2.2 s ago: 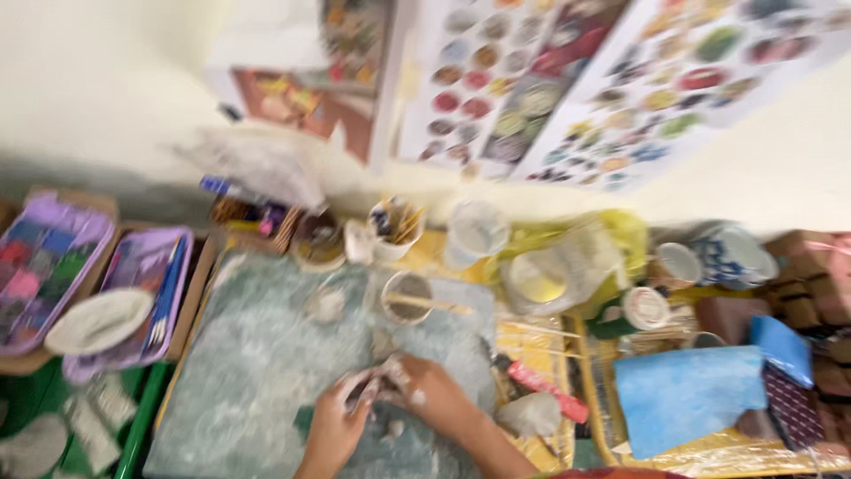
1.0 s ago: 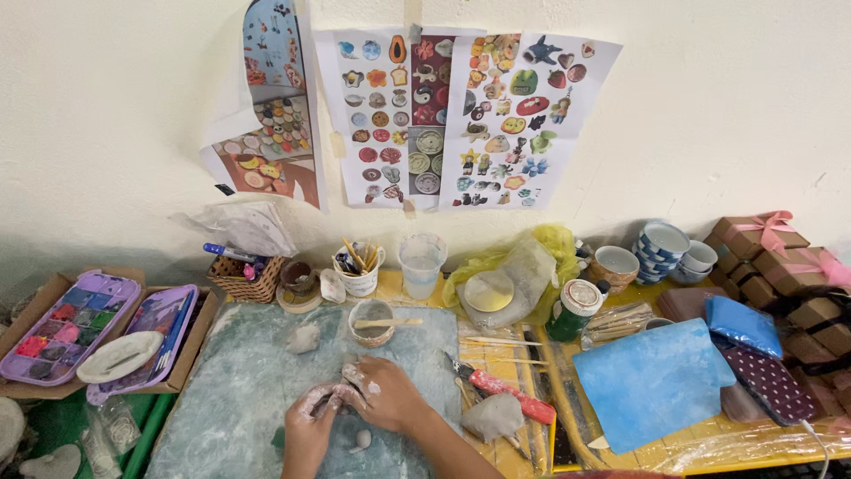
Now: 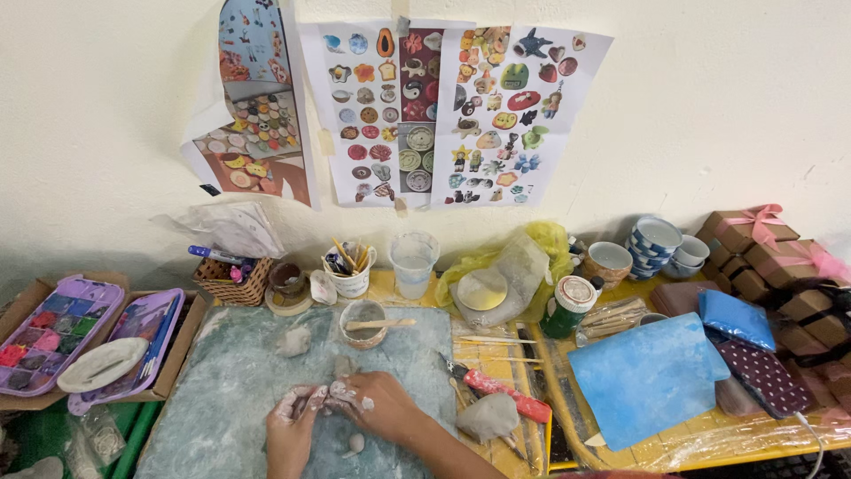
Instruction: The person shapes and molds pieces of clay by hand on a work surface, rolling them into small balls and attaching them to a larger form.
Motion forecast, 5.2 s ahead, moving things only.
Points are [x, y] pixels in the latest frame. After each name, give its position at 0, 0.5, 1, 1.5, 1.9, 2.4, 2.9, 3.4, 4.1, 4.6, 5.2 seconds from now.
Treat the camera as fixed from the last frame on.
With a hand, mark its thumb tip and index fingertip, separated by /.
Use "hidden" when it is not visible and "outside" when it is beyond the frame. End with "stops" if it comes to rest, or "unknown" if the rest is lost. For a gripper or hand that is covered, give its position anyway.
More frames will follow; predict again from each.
left hand: [321, 394]/[323, 390] [326, 398]/[321, 373] [326, 402]/[324, 386] [325, 402]/[323, 391] [328, 401]/[331, 373] [335, 403]/[331, 371] [329, 407]/[330, 373] [330, 401]/[325, 383] [346, 400]/[328, 398] [345, 397]/[327, 392] [340, 394]/[329, 384]
right hand: [339, 408]/[340, 397] [339, 388]/[337, 388] [333, 392]/[336, 394] [335, 382]/[338, 400] [337, 383]/[335, 406] [337, 383]/[328, 391] [331, 386]/[329, 385] [336, 382]/[342, 377] [358, 351]/[353, 364] [362, 347]/[356, 348] [361, 345]/[356, 341]

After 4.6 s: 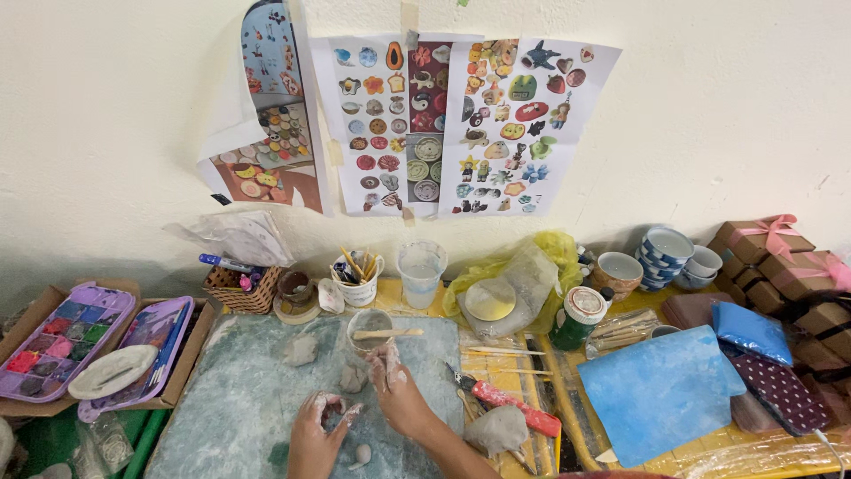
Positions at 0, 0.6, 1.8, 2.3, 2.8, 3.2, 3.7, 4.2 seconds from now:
left hand: [355, 411]/[338, 405] [350, 407]/[340, 397] [347, 410]/[344, 393] [346, 411]/[344, 395] [351, 412]/[342, 391] [294, 374]/[337, 349] [307, 367]/[322, 342] [324, 365]/[350, 345]
right hand: [373, 360]/[367, 361] [372, 358]/[367, 353] [358, 374]/[365, 378] [358, 375]/[364, 364] [358, 380]/[354, 362] [321, 422]/[316, 400] [329, 419]/[316, 404] [328, 405]/[329, 387]

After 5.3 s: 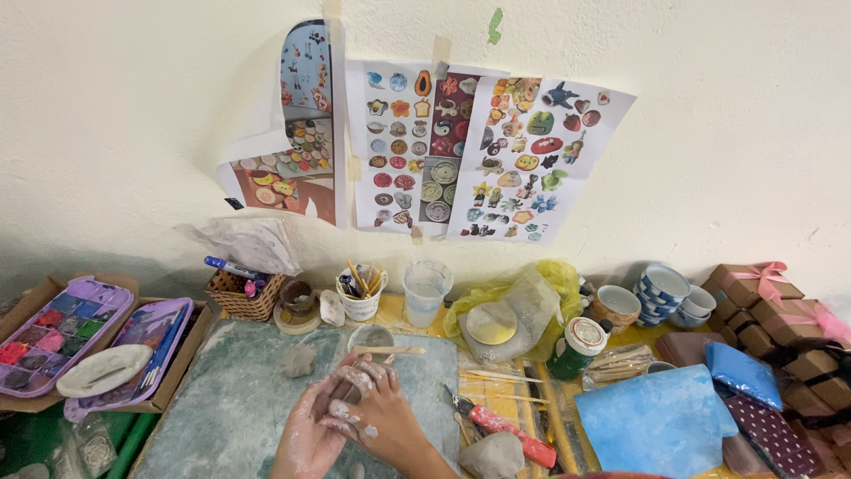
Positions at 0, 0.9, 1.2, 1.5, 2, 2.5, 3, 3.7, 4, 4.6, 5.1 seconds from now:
left hand: [327, 380]/[355, 360] [266, 409]/[280, 354] [266, 425]/[289, 362] [262, 419]/[279, 359] [302, 440]/[339, 365] [308, 436]/[329, 369] [279, 437]/[304, 368] [281, 435]/[291, 374] [286, 440]/[298, 375] [280, 437]/[300, 375] [272, 450]/[297, 376]
right hand: [325, 427]/[334, 408] [285, 431]/[289, 352] [295, 424]/[317, 355] [301, 422]/[339, 359] [283, 432]/[336, 356] [331, 409]/[364, 338] [347, 416]/[363, 337] [334, 450]/[358, 367] [355, 428]/[369, 348] [387, 422]/[392, 357] [359, 447]/[369, 367]

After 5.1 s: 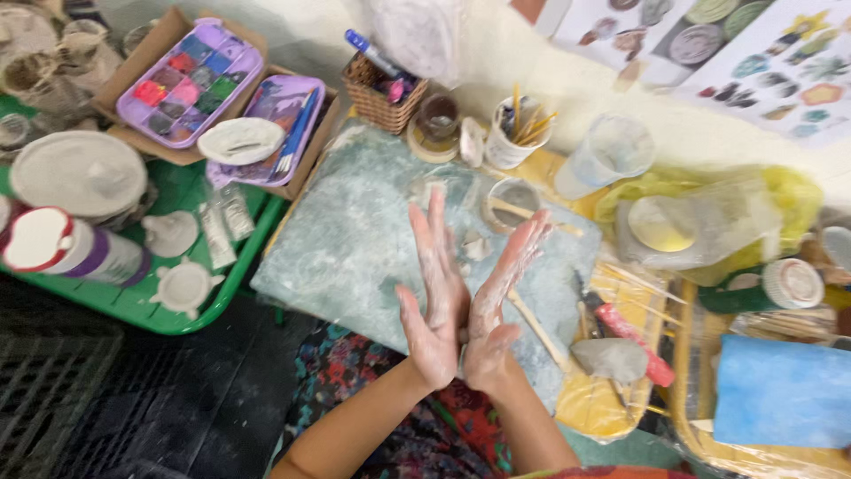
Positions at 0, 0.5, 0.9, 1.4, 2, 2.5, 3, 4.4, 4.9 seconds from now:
small gray clay ball: [463, 335] [468, 337] [472, 338] [476, 339] [469, 357] [474, 359] [489, 344] [455, 322] [446, 300]
left hand: [394, 288]/[419, 202] [410, 288]/[430, 207] [445, 267]/[490, 232] [408, 281]/[434, 223] [407, 319]/[426, 239] [444, 332]/[456, 254] [454, 275]/[490, 245] [452, 340]/[463, 322] [439, 321]/[440, 311]
right hand: [495, 321]/[506, 224] [474, 327]/[510, 236] [468, 289]/[504, 209] [496, 290]/[508, 217] [525, 345]/[518, 252] [522, 323]/[501, 244] [588, 338]/[556, 250] [475, 336]/[477, 320] [581, 175]/[601, 179]

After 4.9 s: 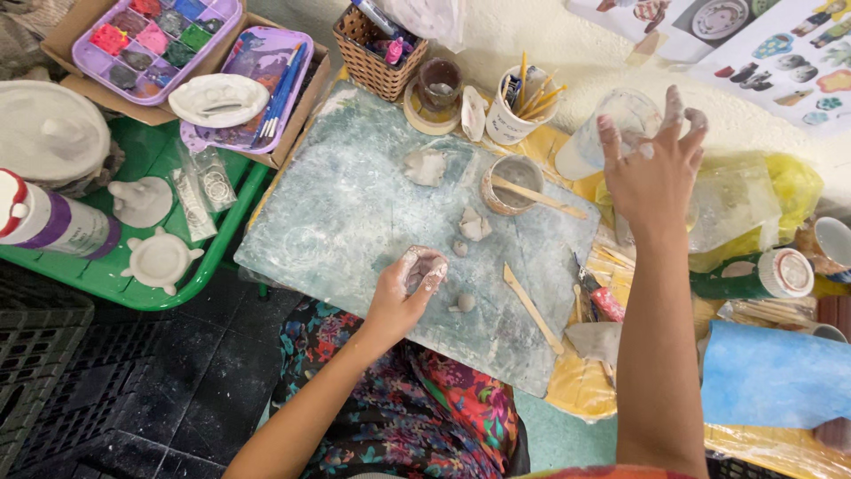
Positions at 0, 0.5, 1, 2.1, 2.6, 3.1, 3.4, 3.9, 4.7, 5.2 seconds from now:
translucent plastic water cup: [609, 133] [618, 138] [579, 147] [405, 181] stops
small gray clay ball: [449, 253] [441, 229] [432, 204] hidden hidden hidden [438, 288] [451, 288] [447, 281] [444, 277]
left hand: [440, 274]/[441, 264] [532, 233]/[538, 210] [455, 213]/[457, 198] [424, 278]/[445, 266] [425, 274]/[454, 271] [429, 286]/[453, 286] [428, 287]/[461, 280] [437, 293]/[461, 284] [435, 279]/[453, 276] [431, 275]/[454, 269]
right hand: [609, 122]/[629, 129] [587, 146]/[605, 135] [550, 171]/[589, 124] [427, 288]/[436, 275] [440, 293]/[452, 270] [434, 296]/[439, 274] [436, 305]/[439, 271] [442, 300]/[455, 281] [444, 292]/[452, 274] [438, 289]/[445, 268]

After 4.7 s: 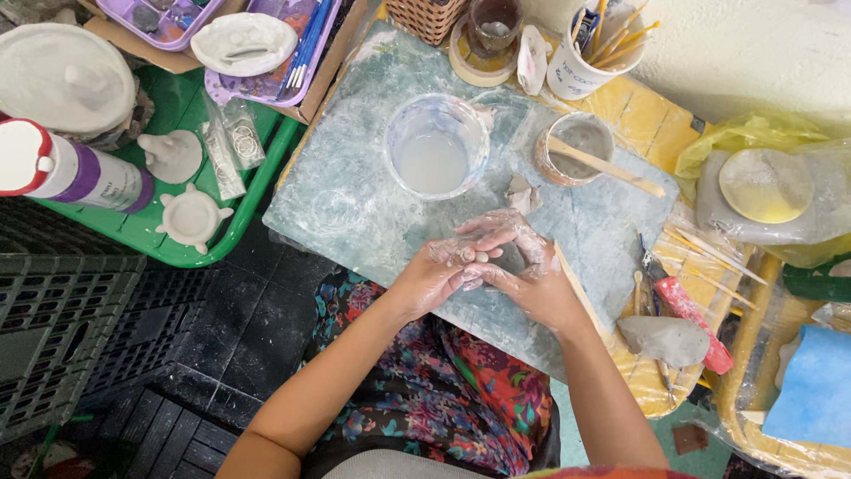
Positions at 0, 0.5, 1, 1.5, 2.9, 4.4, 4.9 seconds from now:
small gray clay ball: [480, 257] [477, 253] [481, 251] [482, 266] hidden [519, 296] [501, 325]
left hand: [467, 253]/[487, 250] [463, 248]/[489, 242] [467, 250]/[492, 244] [466, 262]/[496, 260] [513, 203]/[585, 194] [506, 226]/[572, 212] [460, 272]/[525, 252]
right hand: [476, 271]/[486, 252] [468, 268]/[478, 246] [469, 274]/[482, 235] [473, 281]/[481, 254] [489, 286]/[490, 241] [491, 299]/[520, 276] [488, 337]/[506, 319]

